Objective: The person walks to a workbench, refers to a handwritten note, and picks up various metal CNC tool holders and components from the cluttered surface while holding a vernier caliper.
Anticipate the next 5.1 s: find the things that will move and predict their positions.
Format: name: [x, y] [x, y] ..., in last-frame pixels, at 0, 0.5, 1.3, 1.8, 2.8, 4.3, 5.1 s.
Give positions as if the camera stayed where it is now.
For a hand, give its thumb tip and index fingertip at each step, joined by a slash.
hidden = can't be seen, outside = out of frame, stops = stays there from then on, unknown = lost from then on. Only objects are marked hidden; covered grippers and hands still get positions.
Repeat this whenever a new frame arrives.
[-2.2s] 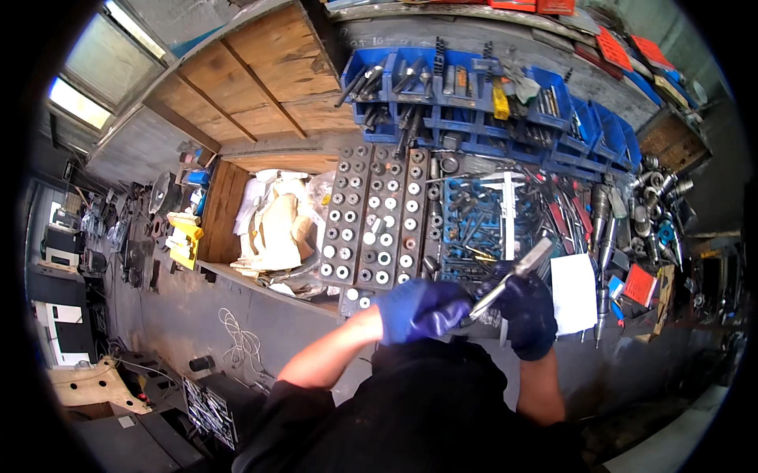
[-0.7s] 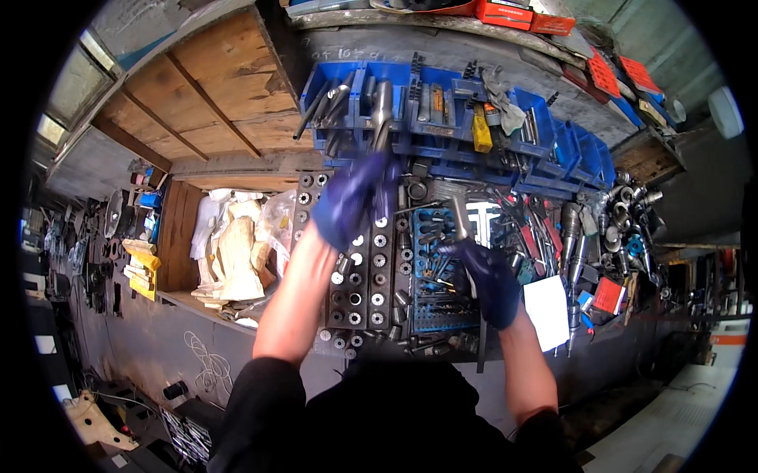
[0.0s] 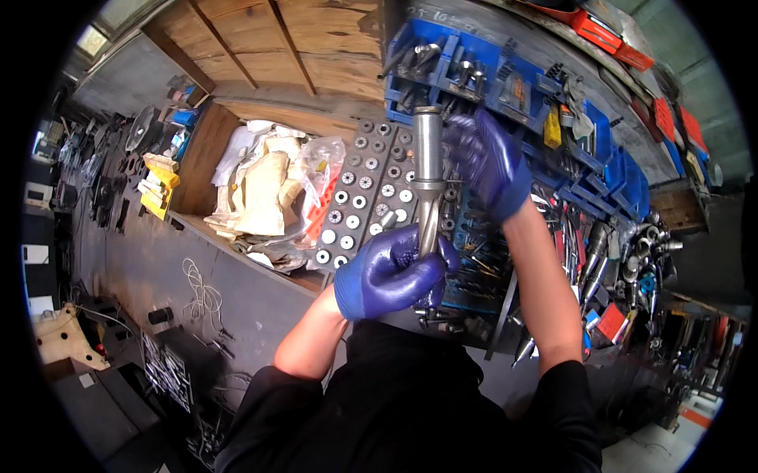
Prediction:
fluted steel drill with thick collared shank: [429, 188] [511, 226] [495, 232] [463, 86] [465, 68] stops
left hand: [438, 263]/[448, 264] [479, 291]/[475, 282] [478, 277]/[483, 282] [468, 111]/[461, 122] [463, 116]/[462, 124] [387, 121]/[378, 116] [429, 149]/[419, 144]
right hand: [485, 114]/[459, 118] [529, 215]/[530, 187] [506, 232]/[507, 205] [515, 251]/[506, 236] [513, 243]/[502, 230] [509, 247]/[495, 236] [510, 248]/[494, 238]

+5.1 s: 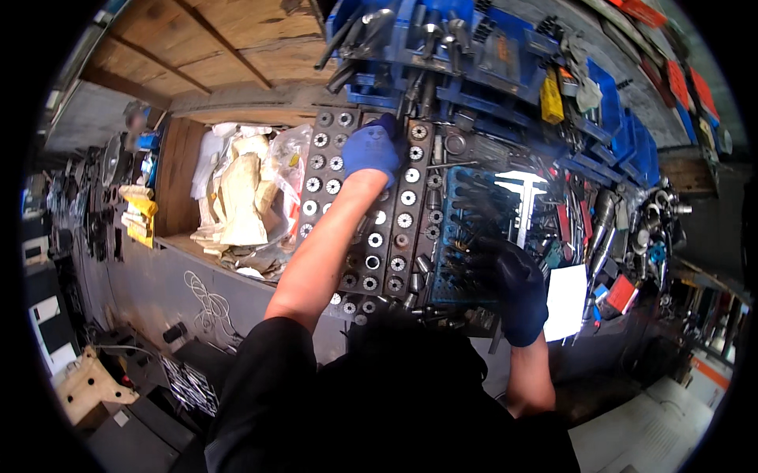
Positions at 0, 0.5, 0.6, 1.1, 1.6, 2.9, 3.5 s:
left hand: [403, 133]/[392, 128] [399, 129]/[383, 123] [399, 117]/[387, 114] [422, 81]/[409, 82] [427, 100]/[423, 93] [411, 109]/[427, 120] [413, 125]/[423, 123]
right hand: [506, 257]/[487, 241] [518, 271]/[501, 253] [518, 274]/[502, 255] [522, 281]/[506, 262] [513, 276]/[498, 258] [549, 274]/[541, 249] [538, 266]/[529, 247]

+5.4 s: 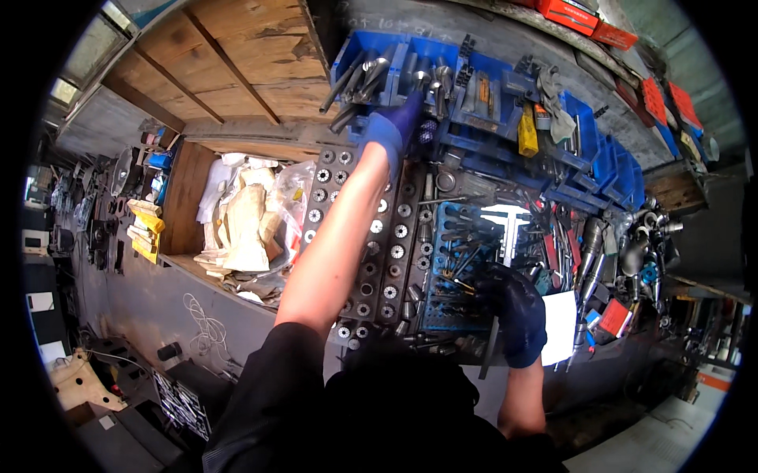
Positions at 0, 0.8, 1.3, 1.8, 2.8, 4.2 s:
fluted steel drill with thick collared shank: [422, 78] [429, 74] [419, 130] [406, 180] [376, 222] [496, 341]
left hand: [417, 97]/[420, 108] [441, 71]/[441, 83] [430, 184]/[448, 140] [405, 216]/[428, 186] [358, 217]/[389, 264] [455, 347]/[454, 344]
right hand: [512, 284]/[495, 270] [518, 288]/[501, 274] [513, 290]/[494, 276] [504, 298]/[488, 282] [503, 301]/[483, 287] [558, 313]/[550, 285]

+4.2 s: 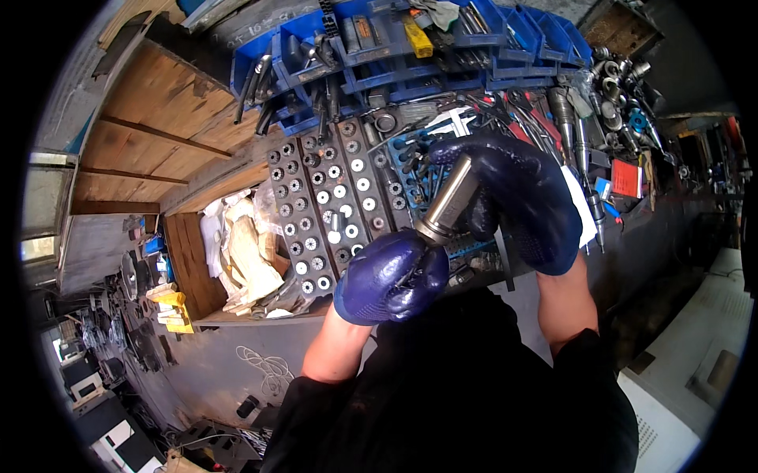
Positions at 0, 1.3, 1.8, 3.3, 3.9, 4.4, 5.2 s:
fluted steel drill with thick collared shank: [436, 226] [437, 224] [429, 212] [414, 220] [436, 229] [437, 220] [443, 243]
left hand: [428, 259]/[427, 257] [381, 233]/[422, 254] [366, 220]/[402, 234] [360, 239]/[384, 225] [409, 265]/[409, 228] [404, 266]/[404, 220] [433, 269]/[451, 250]
right hand: [492, 166]/[469, 144] [498, 176]/[478, 163] [501, 173]/[483, 162] [492, 181]/[469, 165] [493, 184]/[474, 162] [500, 186]/[483, 145] [489, 197]/[465, 152]

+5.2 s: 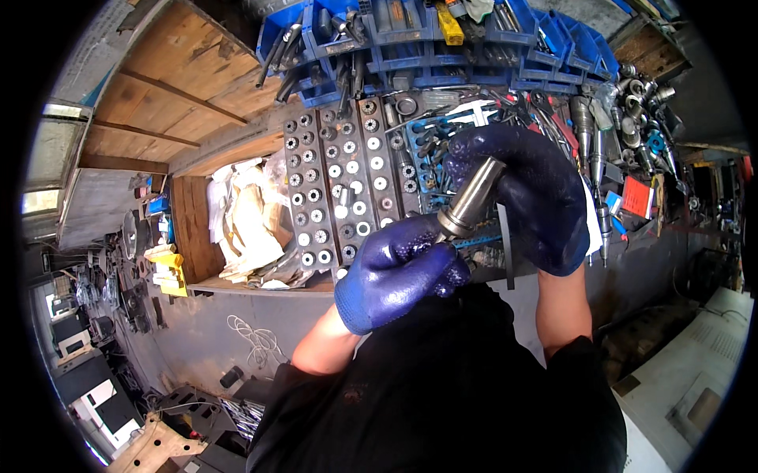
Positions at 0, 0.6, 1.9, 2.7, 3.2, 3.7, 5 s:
fluted steel drill with thick collared shank: [455, 222] [464, 223] [448, 216] [468, 243] [531, 317] [572, 363] [330, 374]
left hand: [441, 249]/[460, 233] [444, 246]/[464, 235] [441, 245]/[439, 210] [429, 260]/[430, 203] [496, 317]/[510, 277] [554, 379]/[571, 361] [303, 349]/[323, 295]
right hand: [506, 182]/[488, 133] [519, 179]/[487, 125] [524, 192]/[494, 131] [508, 240]/[490, 211] [531, 320]/[530, 282] [551, 348]/[564, 322] [369, 394]/[354, 354]

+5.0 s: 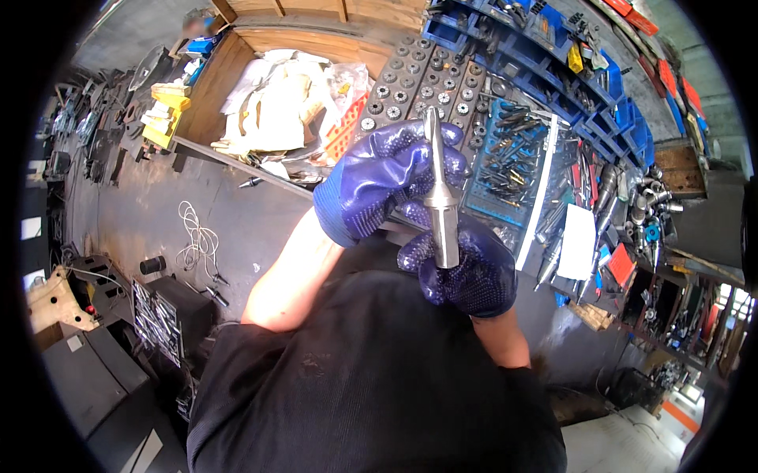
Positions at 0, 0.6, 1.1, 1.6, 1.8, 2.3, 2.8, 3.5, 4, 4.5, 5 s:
steel indexable drill with flatted shank: [507, 9] [507, 9] [507, 9] [507, 9] [507, 9] [507, 9] [510, 8] [470, 35] [484, 42] [553, 25] [548, 23]
fluted steel drill with thick collared shank: [441, 196] [442, 162] [534, 93] [558, 35] [559, 30] [555, 36] stops
left hand: [424, 154]/[447, 133] [401, 128]/[414, 115] [388, 144]/[395, 141] [443, 130]/[447, 127] [452, 131]/[460, 124] [427, 126]/[435, 121] [432, 121]/[440, 113] [436, 15]/[439, 5] [425, 44]/[431, 28] [427, 118]/[435, 104] [432, 117]/[440, 103]
right hand: [452, 253]/[432, 214] [457, 188]/[435, 196] [546, 123]/[521, 126] [565, 54]/[547, 53] [563, 43]/[549, 40] [536, 33]/[512, 36] [518, 29]/[503, 29] [511, 87]/[502, 110] [519, 84]/[507, 106] [557, 44]/[545, 49] [532, 22]/[508, 28]

